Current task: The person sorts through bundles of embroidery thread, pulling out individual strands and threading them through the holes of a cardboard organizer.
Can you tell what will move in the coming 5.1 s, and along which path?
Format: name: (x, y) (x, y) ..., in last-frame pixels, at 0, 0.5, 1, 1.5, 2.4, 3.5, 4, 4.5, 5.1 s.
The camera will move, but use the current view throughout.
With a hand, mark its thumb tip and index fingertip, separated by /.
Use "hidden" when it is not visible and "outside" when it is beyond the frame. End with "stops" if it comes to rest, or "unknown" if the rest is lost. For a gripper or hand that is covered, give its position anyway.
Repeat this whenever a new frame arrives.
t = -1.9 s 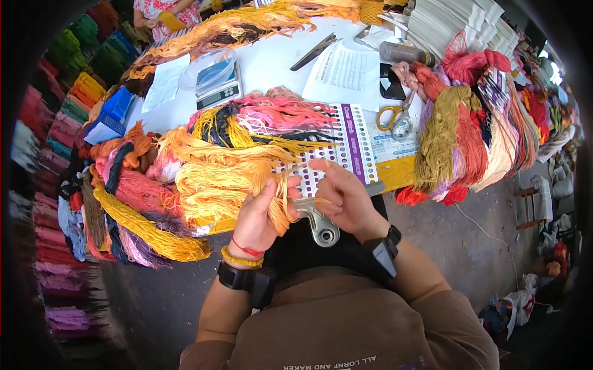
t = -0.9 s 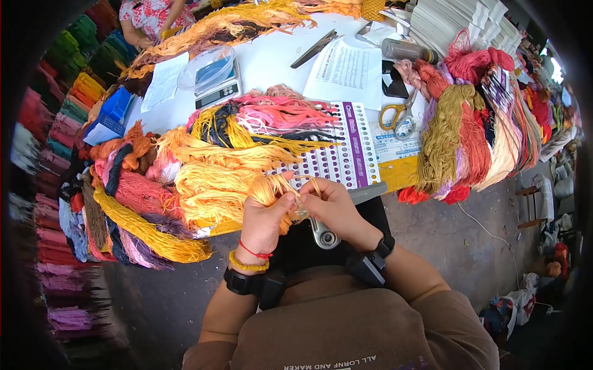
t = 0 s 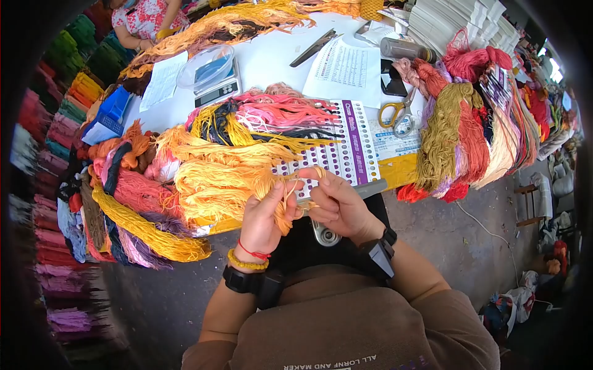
left hand: (276, 183)/(297, 181) (278, 182)/(301, 178) (281, 183)/(293, 181) (258, 180)/(297, 188) (279, 185)/(306, 182) (276, 185)/(303, 182) (273, 185)/(298, 181) (279, 188)/(298, 183) (284, 196)/(289, 194)
right hand: (321, 180)/(306, 183) (293, 199)/(289, 200) (296, 203)/(292, 203) (316, 195)/(294, 195) (292, 201)/(289, 205) (293, 199)/(290, 203) (295, 197)/(290, 199) (291, 197)/(286, 197) (302, 187)/(294, 190)

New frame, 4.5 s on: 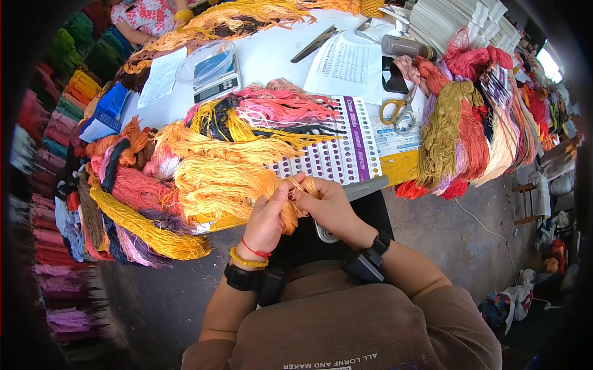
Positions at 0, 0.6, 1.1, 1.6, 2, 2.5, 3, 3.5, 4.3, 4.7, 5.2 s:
large light-orange thread skein: (232, 183) (231, 181) (230, 180) (223, 179) (218, 182) (184, 186) (155, 202) (210, 148) (224, 150) (224, 151) (219, 171)
thin bunch of light-orange strands: hidden hidden (309, 172) (302, 154) (320, 133) (329, 133) (385, 135) (387, 117) (362, 128) (361, 128) (383, 118)
left hand: (282, 184)/(302, 179) (287, 192)/(292, 190) (267, 183)/(274, 187) (215, 176)/(229, 174) (201, 195)/(203, 197) (109, 174)/(112, 189) (55, 192)/(60, 191) (242, 113)/(277, 121) (281, 132)/(303, 133) (283, 134)/(297, 137) (172, 158)/(174, 164)
right hand: (294, 193)/(289, 193) (305, 183)/(298, 186) (311, 182)/(312, 185) (346, 129)/(345, 136) (389, 99)/(388, 103) (414, 89)/(412, 94) (488, 99)/(482, 100) (339, 120)/(337, 125) (299, 155)/(299, 159) (299, 167)/(299, 169) (423, 89)/(422, 93)

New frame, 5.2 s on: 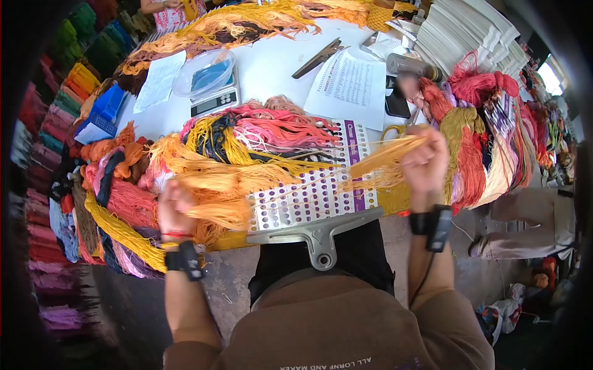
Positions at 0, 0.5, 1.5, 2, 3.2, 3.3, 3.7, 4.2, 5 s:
large light-orange thread skein: (215, 196) (198, 193) (212, 188) (211, 187) (126, 217) (128, 214) (185, 197) (183, 202) (186, 213)
thin bunch of light-orange strands: (385, 157) (428, 161) (409, 164) (445, 165) (433, 164) (417, 163) (337, 167) (324, 178) (340, 171)
left hand: (167, 181)/(170, 188) (177, 166)/(182, 168) (280, 178)/(279, 180) (268, 193)/(264, 190) (32, 168)/(35, 173) (64, 160)/(69, 160) (158, 172)/(191, 157) (151, 181)/(181, 160) (144, 179)/(154, 163)
right hand: (429, 130)/(427, 135) (448, 140)/(445, 142) (434, 142)/(429, 144) (500, 156)/(495, 156) (482, 127)/(475, 128) (438, 123)/(431, 126) (228, 193)/(226, 181) (213, 221)/(218, 212) (265, 221)/(270, 222)

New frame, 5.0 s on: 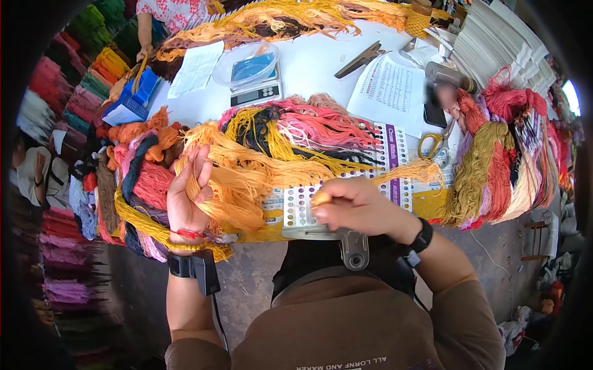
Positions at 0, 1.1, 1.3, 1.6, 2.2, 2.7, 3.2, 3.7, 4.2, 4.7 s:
large light-orange thread skein: (227, 202) (236, 198) (239, 197) (245, 187) (247, 187) (247, 187) (247, 189) (246, 188) (245, 187) (240, 189)
thin bunch of light-orange strands: (394, 174) (494, 159) (502, 174) (452, 179) (439, 179) (440, 181) (437, 182) (435, 183) (434, 186) (427, 181)
left hand: (185, 164)/(196, 148) (201, 171)/(211, 168) (214, 166)/(223, 163) (331, 174)/(337, 179) (351, 175)/(350, 179) (354, 169)/(353, 174) (349, 180)/(353, 178) (351, 183)/(353, 177) (350, 181)/(351, 182) (322, 181)/(320, 174)
right hand: (318, 217)/(320, 218) (568, 162)/(566, 161) (563, 161)/(562, 155) (386, 174)/(384, 175) (359, 182)/(362, 179) (358, 183)/(362, 178) (359, 186)/(362, 182) (359, 187)/(360, 180) (357, 182)/(362, 178) (361, 187)/(368, 176)

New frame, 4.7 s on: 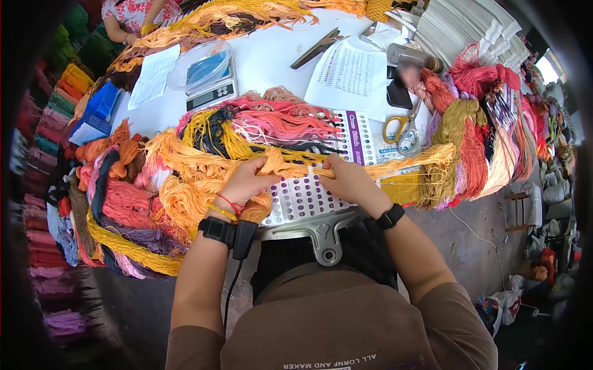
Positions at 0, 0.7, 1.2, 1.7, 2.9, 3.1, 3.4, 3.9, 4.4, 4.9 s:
large light-orange thread skein: (199, 196) (206, 194) (205, 195) (211, 199) (154, 176) (185, 183) (227, 193) (220, 200) (219, 203) (218, 208)
thin bunch of light-orange strands: (394, 166) (394, 165) (374, 171) (255, 168) (221, 158) hidden hidden hidden hidden hidden
white and purple perforated thread organizer card: (313, 181) (330, 185) stops
left hand: (281, 178)/(279, 171) (309, 169)/(314, 170) (300, 178)/(307, 173) (181, 173)/(191, 171) (95, 135)/(100, 131) (155, 128)/(173, 125) (289, 159)/(322, 162) (281, 184)/(296, 173) (292, 215)/(290, 180) (289, 221)/(296, 194)
right hand: (324, 179)/(330, 167) (330, 172)/(333, 175) (320, 168)/(319, 166) (320, 166)/(321, 162) (321, 175)/(326, 170) (314, 170)/(316, 167) (311, 186)/(309, 188) (306, 208)/(303, 204) (302, 221)/(301, 220) (308, 228)/(298, 226)

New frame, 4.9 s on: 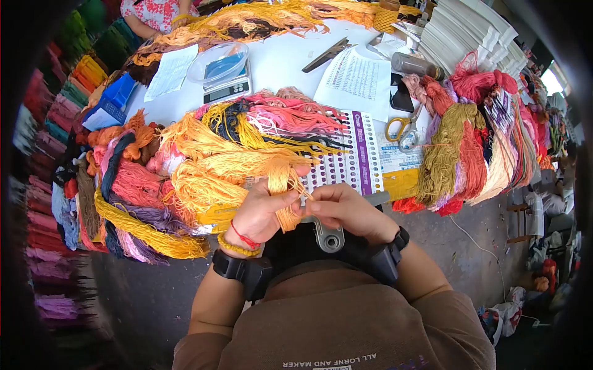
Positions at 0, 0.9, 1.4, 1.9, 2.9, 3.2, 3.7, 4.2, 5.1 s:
left hand: (297, 192)/(305, 171) (294, 175)/(310, 170) (291, 176)/(305, 173) (284, 170)/(313, 172) (303, 189)/(305, 166) (290, 179)/(301, 168) (272, 171)/(303, 181) (289, 176)/(310, 175) (290, 175)/(311, 173)
right hand: (314, 201)/(305, 200) (307, 193)/(303, 195) (315, 187)/(313, 192) (305, 189)/(298, 183) (307, 197)/(309, 200) (311, 193)/(312, 195) (351, 162)/(329, 158) (301, 198)/(297, 191) (300, 192)/(297, 192)

